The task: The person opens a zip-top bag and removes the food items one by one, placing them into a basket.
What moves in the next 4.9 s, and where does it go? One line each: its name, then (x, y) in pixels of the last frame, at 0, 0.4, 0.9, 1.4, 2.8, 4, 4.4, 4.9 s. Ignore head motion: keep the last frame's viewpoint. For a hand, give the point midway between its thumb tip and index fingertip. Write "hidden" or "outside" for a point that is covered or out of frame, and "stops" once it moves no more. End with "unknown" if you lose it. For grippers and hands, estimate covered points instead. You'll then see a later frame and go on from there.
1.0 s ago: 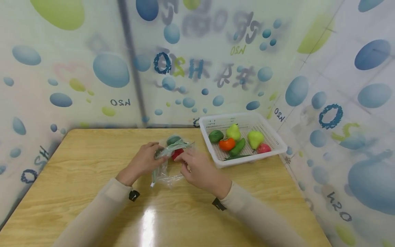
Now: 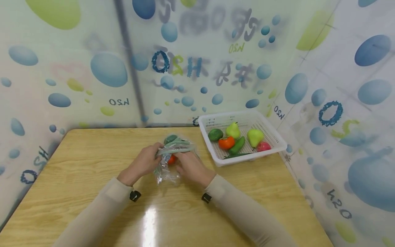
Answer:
orange persimmon: (172, 160) (174, 163) (175, 165) (176, 166) (202, 145) (217, 143) (220, 146) (221, 148)
left hand: (159, 152) (162, 154) (167, 157) (167, 155) (162, 154) stops
right hand: (169, 158) (167, 158) (167, 159) (169, 161) (195, 144) (211, 143) (211, 140) (204, 138)

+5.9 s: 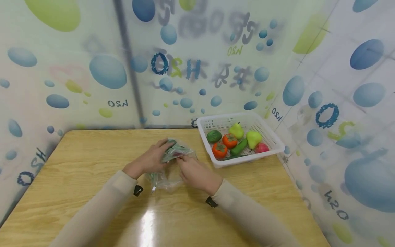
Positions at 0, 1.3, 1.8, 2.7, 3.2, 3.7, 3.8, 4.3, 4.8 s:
dark red round fruit: hidden (177, 164) (176, 165) (201, 140) (223, 140) (230, 149) (230, 149) hidden hidden
right hand: (175, 164) (173, 165) (169, 166) (194, 141) (216, 141) (223, 150) (224, 149) (222, 147) (204, 145)

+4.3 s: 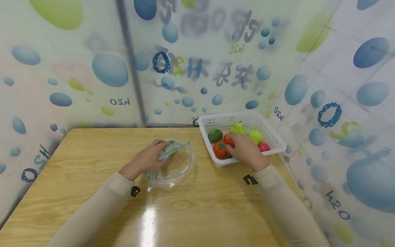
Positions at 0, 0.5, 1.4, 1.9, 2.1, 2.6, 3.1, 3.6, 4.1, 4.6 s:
dark green avocado: hidden hidden (170, 151) (170, 151) (172, 154) (174, 157) (176, 158) (176, 159) (172, 162) (177, 152)
right hand: (223, 146) (205, 144) (170, 165) (175, 158) (174, 156) (173, 157) (171, 158) (170, 162) (164, 161) (169, 152)

